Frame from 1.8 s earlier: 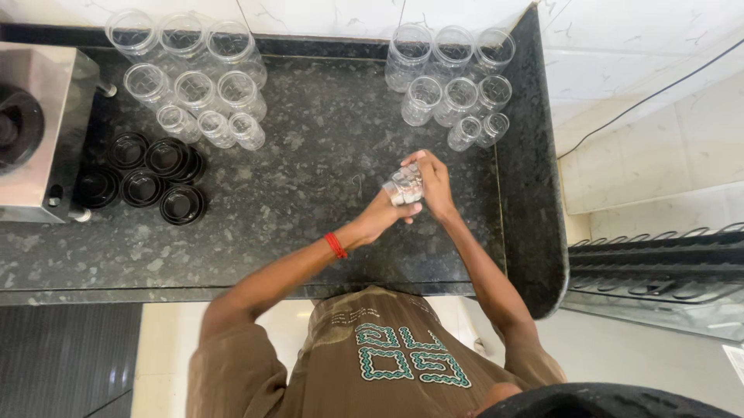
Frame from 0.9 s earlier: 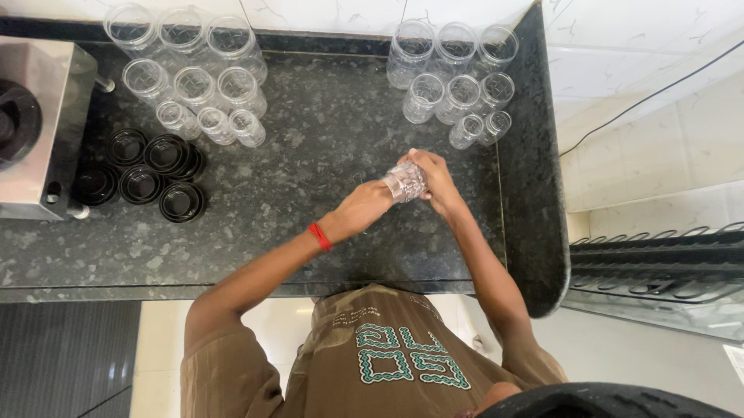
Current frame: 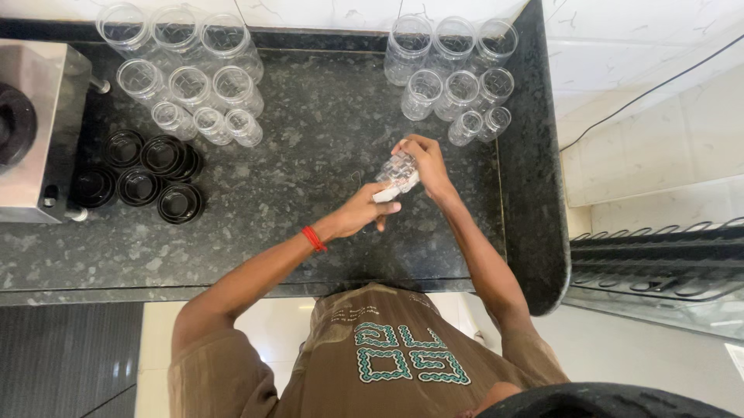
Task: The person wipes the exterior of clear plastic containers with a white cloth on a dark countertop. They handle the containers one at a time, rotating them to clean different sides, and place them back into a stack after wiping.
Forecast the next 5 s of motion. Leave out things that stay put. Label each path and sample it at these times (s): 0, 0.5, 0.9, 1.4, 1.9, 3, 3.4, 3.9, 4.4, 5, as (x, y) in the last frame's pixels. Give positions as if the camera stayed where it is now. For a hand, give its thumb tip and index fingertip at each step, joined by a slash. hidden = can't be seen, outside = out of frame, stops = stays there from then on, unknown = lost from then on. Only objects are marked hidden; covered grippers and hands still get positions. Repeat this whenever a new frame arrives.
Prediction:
small clear plastic jar: (400, 173) (392, 169) (391, 172) (391, 173) (389, 165) (394, 159) (391, 159) (387, 169) (382, 180) (393, 190)
white cloth: (392, 188) (391, 177) (386, 174) (385, 178) (384, 170) (381, 177) (369, 171) (380, 179) (378, 184) (394, 198)
left hand: (397, 208)/(406, 195) (409, 197)/(409, 188) (367, 190)/(366, 188) (376, 203)/(388, 188) (379, 190)/(393, 180) (381, 189)/(383, 166) (384, 178)/(386, 165) (383, 208)/(394, 180) (386, 205)/(392, 192) (402, 212)/(405, 200)
right hand: (404, 144)/(396, 153) (406, 141)/(392, 149) (407, 133)/(382, 158) (404, 146)/(388, 154) (413, 136)/(387, 146) (400, 136)/(392, 142) (403, 136)/(394, 138) (399, 144)/(388, 147) (400, 157)/(388, 159) (400, 165)/(393, 173)

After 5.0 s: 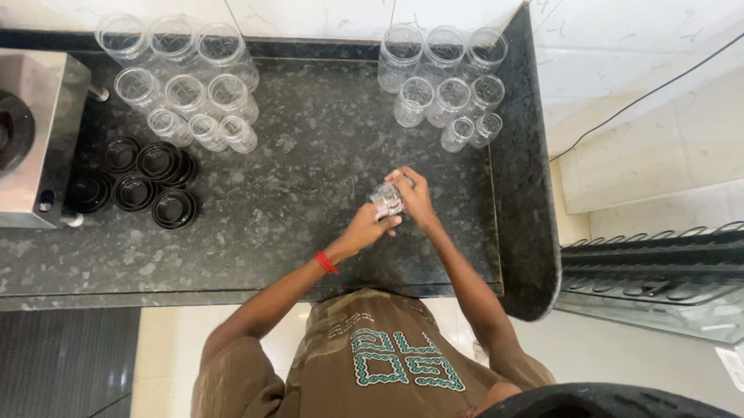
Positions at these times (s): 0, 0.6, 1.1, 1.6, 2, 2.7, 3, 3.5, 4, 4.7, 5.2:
small clear plastic jar: (389, 197) (423, 187) (443, 128) (436, 119) stops
white cloth: (389, 206) (415, 208) (445, 137) (427, 127) (421, 124) (352, 197) (332, 305) hidden hidden (182, 189) (109, 91)
left hand: (398, 219)/(401, 207) (422, 200)/(424, 182) (439, 139)/(447, 128) (424, 126)/(425, 108) (415, 120)/(408, 94) (368, 191)/(365, 189) (340, 299)/(347, 297) (325, 317)/(326, 314) (317, 304)/(318, 301) (171, 181)/(179, 171) (82, 64)/(75, 43)
right hand: (395, 172)/(388, 181) (448, 170)/(426, 171) (452, 196)/(451, 185) (452, 197)/(445, 190) (452, 199)/(444, 193) (401, 169)/(394, 164) (380, 160)/(374, 159) (338, 167)/(332, 166) (320, 171)/(317, 170) (289, 102)/(285, 90) (267, 62)/(273, 43)

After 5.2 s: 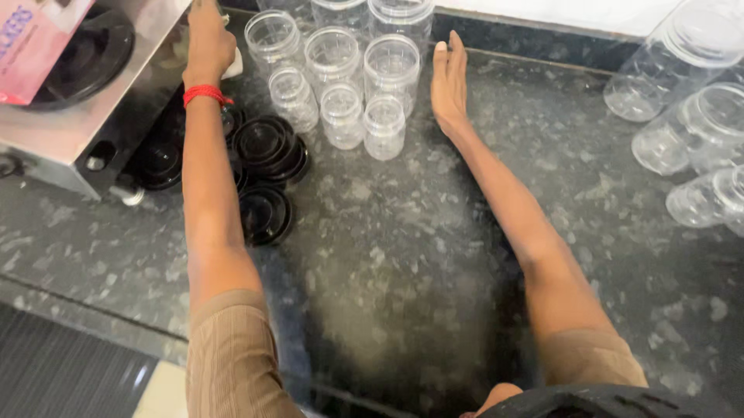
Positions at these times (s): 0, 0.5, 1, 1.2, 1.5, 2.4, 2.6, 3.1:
white cloth: (232, 64) (279, 76) (326, 78) (334, 85) (367, 91) (362, 230) (383, 226) (399, 245)
large clear plastic jar: (402, 19) (423, 43) (457, 55) (463, 62) (502, 64) (514, 87) (514, 87) hidden
large clear plastic jar: (342, 12) (363, 34) (397, 44) (402, 45) (442, 48) (453, 79) (453, 79) hidden
large clear plastic jar: hidden hidden (334, 31) (342, 32) (380, 34) (381, 78) (381, 78) hidden
medium clear plastic jar: (277, 46) (319, 50) (362, 67) (373, 73) (410, 78) (411, 100) stops
medium clear plastic jar: (336, 65) (362, 76) (379, 111) (389, 118) (425, 122) (440, 146) stops
medium clear plastic jar: (392, 74) (415, 86) (436, 109) (444, 114) (480, 119) (492, 140) stops
small clear plastic jar: (293, 99) (314, 103) (334, 124) (345, 132) (383, 146) (397, 184) stops
small clear plastic jar: (343, 116) (356, 127) (348, 159) (350, 168) (368, 181) (393, 192) (408, 184) (421, 184)
small clear plastic jar: (384, 127) (399, 135) (399, 161) (400, 169) (410, 175) (430, 182) (447, 184) (466, 192)
left hand: (214, 25)/outside (286, 52)/(274, 7) (321, 54)/(304, 13) (333, 55)/(314, 17) (360, 63)/(347, 20) (373, 193)/(360, 154) (384, 194)/(373, 154) (400, 215)/(378, 171)
right hand: (440, 48)/(451, 29) (456, 54)/(458, 30) (490, 69)/(491, 43) (506, 71)/(503, 47) (542, 79)/(538, 56) (529, 125)/(539, 97) (546, 138)/(546, 112) (510, 191)/(525, 161)

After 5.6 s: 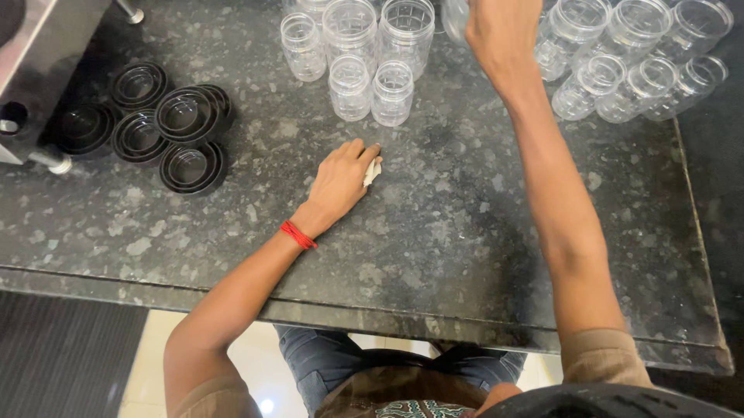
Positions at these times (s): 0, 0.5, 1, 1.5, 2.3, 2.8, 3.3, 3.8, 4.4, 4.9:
white cloth: (372, 171) (375, 173) (400, 168) (388, 139) (432, 24) outside (468, 105) hidden hidden (445, 136)
large clear plastic jar: hidden (432, 46) (455, 53) (444, 47) (502, 8) (501, 7) (488, 23) (492, 51) (506, 88) (499, 103)
small clear plastic jar: (392, 93) (392, 93) (392, 93) (371, 75) (353, 81) stops
left hand: (374, 168)/(378, 149) (374, 173)/(380, 150) (396, 163)/(420, 128) (390, 121)/(397, 95) (422, 21)/(417, 10) outside (463, 104)/(481, 83) outside outside (459, 113)/(453, 118)

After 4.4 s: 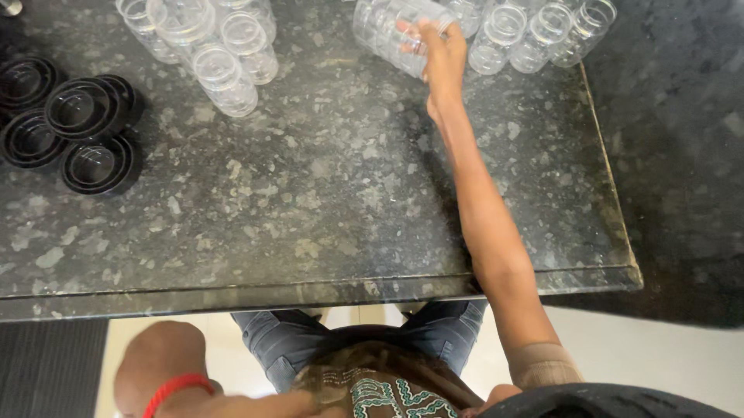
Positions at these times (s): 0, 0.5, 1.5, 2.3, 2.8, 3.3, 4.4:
white cloth: hidden (346, 88) (400, 57) (423, 75) (332, 35) (408, 52) (373, 28)
large clear plastic jar: (402, 33) (399, 50) (402, 60) (410, 47) (402, 58) (399, 55) (390, 68)
left hand: (354, 375)/(390, 344) (353, 61)/(352, 69) (384, 85)/(390, 49) (414, 94)/(423, 68) (326, 31)/(323, 26) (393, 72)/(396, 40) (354, 47)/(359, 23)
right hand: (424, 23)/(422, 23) (435, 31)/(421, 42) (428, 58)/(406, 52) (406, 99)/(406, 52) (401, 74)/(398, 47) (391, 92)/(399, 45) (377, 122)/(362, 76)

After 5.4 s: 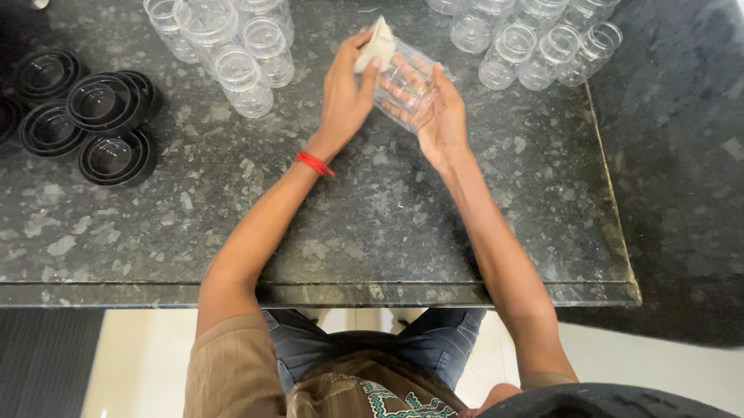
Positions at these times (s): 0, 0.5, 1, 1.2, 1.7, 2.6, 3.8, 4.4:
white cloth: (375, 46) (398, 64) (403, 70) (400, 67) (415, 69) (374, 43) (409, 74) (406, 71)
large clear plastic jar: (405, 85) (399, 82) (401, 75) (402, 81) (396, 67) (401, 75) (422, 80) (417, 91)
left hand: (377, 65)/(372, 41) (392, 87)/(400, 56) (397, 92)/(403, 57) (394, 83)/(400, 62) (404, 83)/(420, 62) (384, 71)/(392, 40) (397, 83)/(406, 57) (403, 67)/(403, 50)
right hand: (441, 70)/(410, 63) (432, 74)/(414, 66) (436, 68)/(412, 60) (427, 71)/(410, 60) (393, 119)/(382, 85) (427, 67)/(412, 58) (448, 58)/(421, 76) (436, 67)/(421, 97)

